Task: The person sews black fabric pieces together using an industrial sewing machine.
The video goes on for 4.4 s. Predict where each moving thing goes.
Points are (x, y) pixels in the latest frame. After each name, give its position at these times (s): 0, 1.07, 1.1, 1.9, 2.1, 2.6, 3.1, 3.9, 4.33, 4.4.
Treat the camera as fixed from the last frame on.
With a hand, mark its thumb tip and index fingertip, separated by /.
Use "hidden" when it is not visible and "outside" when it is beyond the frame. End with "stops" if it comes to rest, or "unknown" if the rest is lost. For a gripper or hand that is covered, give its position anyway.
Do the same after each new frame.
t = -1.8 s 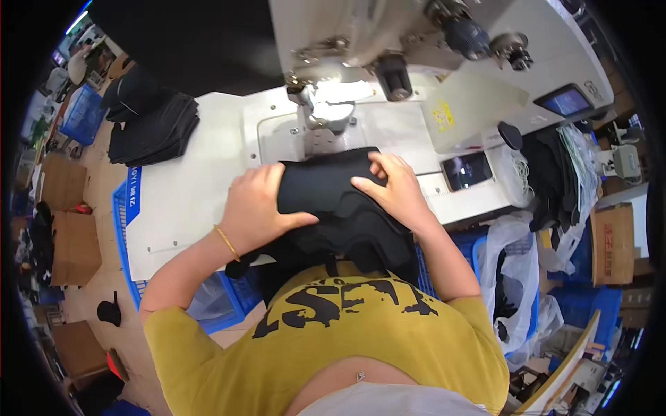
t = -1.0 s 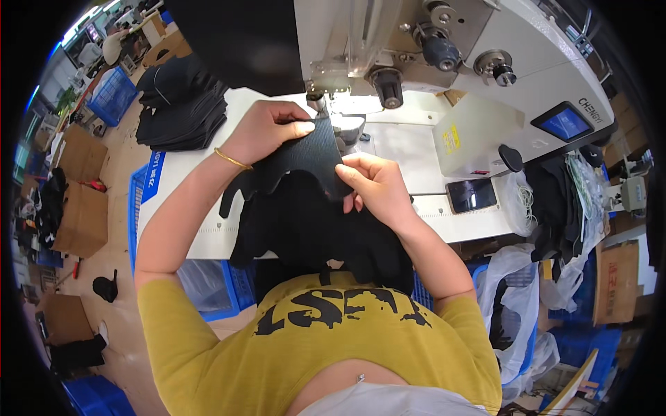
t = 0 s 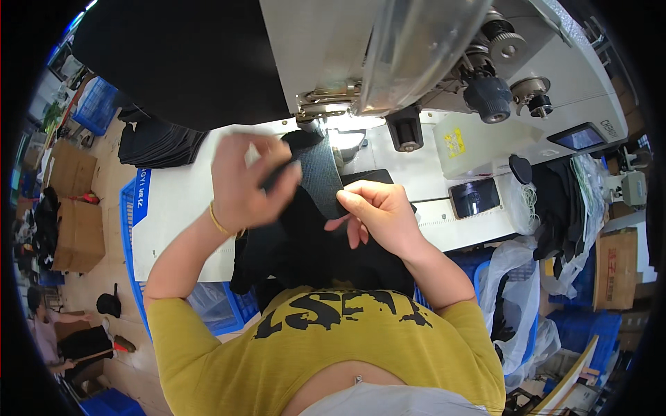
black scalloped fabric piece: (309, 172) (302, 171) (302, 171) (278, 198) (282, 191) (297, 199) (302, 190) (284, 142) (268, 130) (269, 129)
left hand: (289, 167)/(290, 148) (300, 156)/(310, 144) (301, 154)/(311, 142) (271, 188)/(265, 131) (277, 180)/(272, 134) (308, 150)/(306, 151) (299, 143)/(295, 135) (284, 172)/(308, 156) (289, 142)/(300, 132) (291, 142)/(300, 130)
right hand: (342, 194)/(333, 204) (327, 171)/(317, 179) (327, 173)/(317, 181) (285, 275)/(270, 258) (291, 248)/(276, 238) (317, 189)/(312, 196) (329, 184)/(320, 192) (328, 164)/(318, 179) (339, 173)/(330, 180) (347, 179)/(342, 179)

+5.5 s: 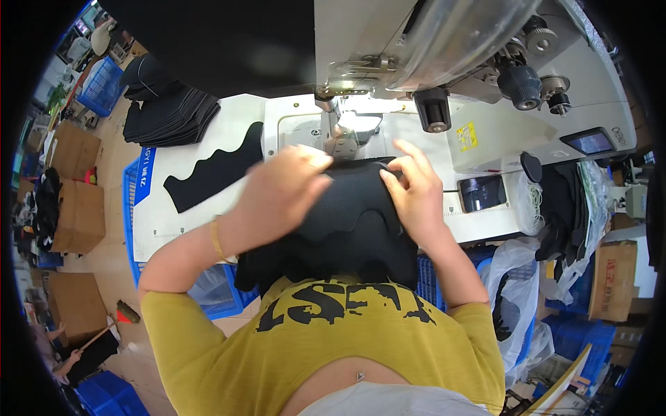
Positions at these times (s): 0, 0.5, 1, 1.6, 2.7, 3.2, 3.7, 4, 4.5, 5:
black scalloped fabric piece: (349, 192) (260, 183) (300, 161) (296, 151) (311, 113) (309, 111) (296, 176) (310, 181) (318, 172) (318, 141)
left hand: (320, 184)/(326, 161) (256, 157)/(269, 134) (326, 121)/(327, 109) (250, 156)/(245, 138) (308, 143)/(323, 128) (306, 109)/(305, 96) (279, 150)/(281, 108) (324, 132)/(319, 138) (327, 119)/(323, 121) (310, 178)/(325, 165)
right hand: (381, 179)/(391, 174) (368, 179)/(363, 170) (342, 145)/(344, 158) (355, 181)/(344, 192) (345, 142)/(331, 154) (334, 156)/(322, 165) (304, 235)/(287, 217) (331, 172)/(325, 175) (331, 163)/(323, 163) (347, 161)/(338, 177)

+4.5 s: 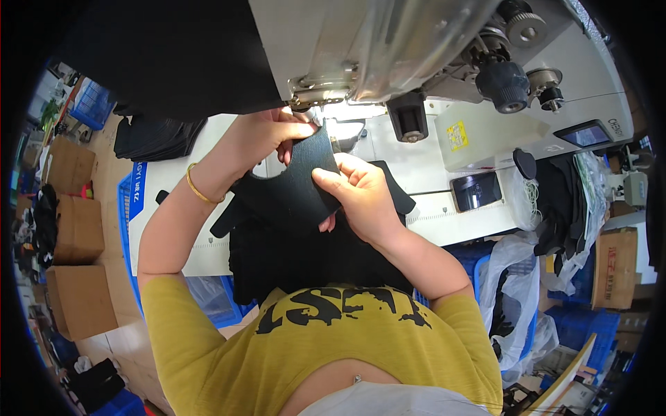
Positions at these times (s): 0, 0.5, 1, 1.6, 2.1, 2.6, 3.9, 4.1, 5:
black scalloped fabric piece: (297, 189) (297, 156) (268, 130) (267, 144) (191, 194) stops
black scalloped fabric piece: hidden hidden hidden (316, 191) (331, 195) (296, 185) (288, 134) (280, 128) (234, 174)
left hand: (312, 128)/(309, 130) (297, 189)/(312, 175) (281, 146)/(304, 128) (243, 108)/(245, 112) (220, 133)/(212, 127) (308, 152)/(306, 150) (298, 176)/(312, 158) (293, 161)/(308, 146) (239, 132)/(235, 126)
right hand: (317, 172)/(310, 173) (333, 170)/(326, 187) (328, 160)/(318, 172) (332, 208)/(356, 191) (345, 200)/(349, 175) (335, 182)/(329, 186) (330, 154)/(322, 169) (330, 152)/(320, 166) (297, 226)/(279, 215)

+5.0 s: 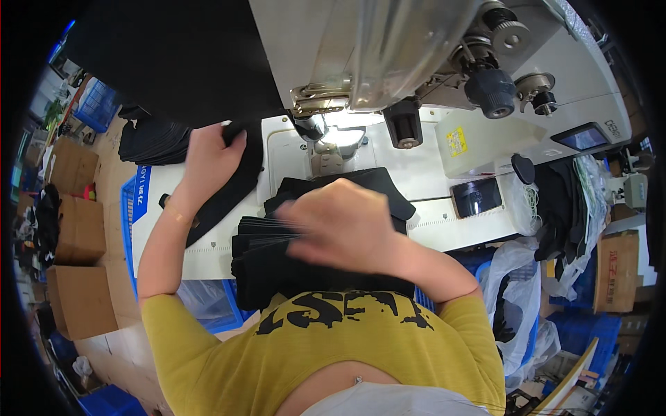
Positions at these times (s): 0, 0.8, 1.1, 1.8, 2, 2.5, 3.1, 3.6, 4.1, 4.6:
black scalloped fabric piece: (237, 179) (304, 198) (302, 184) (301, 162) (292, 150) (278, 131) (288, 143) (182, 159) (189, 205) (189, 205)
black scalloped fabric piece: hidden hidden hidden hidden hidden hidden (306, 227) (305, 200) (314, 214) (294, 183)
stack of black scalloped fabric pieces: (286, 255) (286, 255) (286, 255) (286, 255) (286, 255) (286, 255) (320, 249) (311, 234) (316, 241) (316, 241)
left hand: (243, 138)/(239, 132) (306, 157)/(303, 144) (314, 138)/(312, 129) (301, 200)/(317, 183) (298, 180)/(316, 168) (299, 144)/(310, 132) (273, 116)/(276, 119) (186, 131)/(172, 143) (265, 220)/(272, 195) (312, 151)/(314, 139)
right hand: (299, 231)/(282, 220) (322, 189)/(315, 198) (323, 169)/(317, 180) (333, 182)/(329, 205) (332, 165)/(326, 185) (326, 188)/(325, 193) (358, 239)/(344, 196) (361, 209)/(358, 171) (360, 218)/(361, 200) (325, 172)/(327, 182)

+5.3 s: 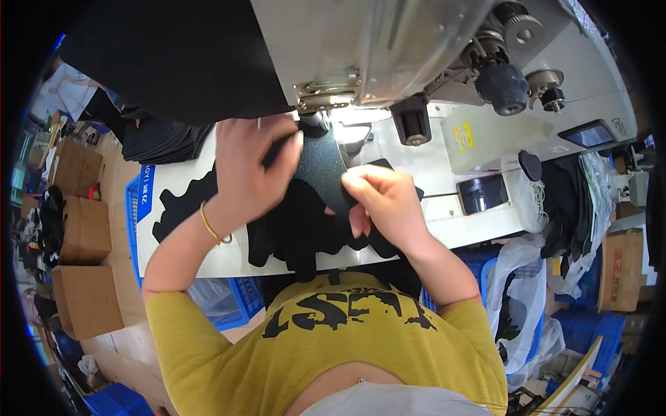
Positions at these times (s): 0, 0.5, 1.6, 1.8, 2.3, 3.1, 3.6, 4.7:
black scalloped fabric piece: (310, 166) (287, 141) (275, 191) (283, 185) (312, 192) (302, 159) (278, 132) (195, 213)
left hand: (290, 137)/(295, 117) (306, 190)/(320, 171) (243, 155)/(246, 122) (254, 144)/(261, 115) (324, 134)/(322, 134) (306, 197)/(321, 180) (287, 149)/(314, 133) (277, 192)/(274, 159)
right hand: (346, 179)/(336, 193) (334, 158)/(326, 177) (273, 273)/(270, 264) (316, 234)/(316, 222) (327, 160)/(338, 179) (338, 178)/(332, 200) (332, 155)/(321, 169) (348, 221)/(332, 208)

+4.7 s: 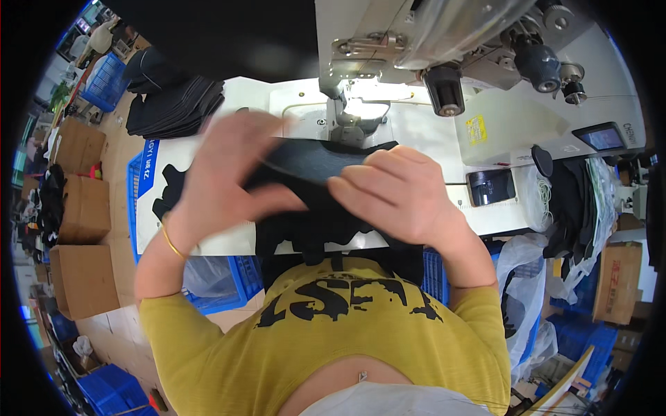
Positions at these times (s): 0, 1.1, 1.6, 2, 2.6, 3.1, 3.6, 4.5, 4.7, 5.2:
black scalloped fabric piece: (307, 172) (311, 144) (292, 138) (300, 133) (308, 106) (316, 125) (261, 154) (311, 165) (313, 163) (312, 124)
left hand: (289, 164)/(288, 130) (326, 105)/(328, 97) (215, 117)/(209, 101) (328, 179)/(342, 165) (315, 141)/(330, 125) (318, 103)/(324, 96) (254, 112)/(255, 86) (339, 105)/(332, 111) (331, 114)/(328, 115) (313, 161)/(331, 142)
right hand: (361, 198)/(346, 182) (333, 209)/(338, 183) (360, 209)/(353, 177) (362, 166)/(351, 185) (349, 132)/(337, 150) (341, 138)/(325, 147) (284, 237)/(265, 222) (336, 144)/(327, 146) (346, 142)/(335, 147) (349, 145)/(338, 158)

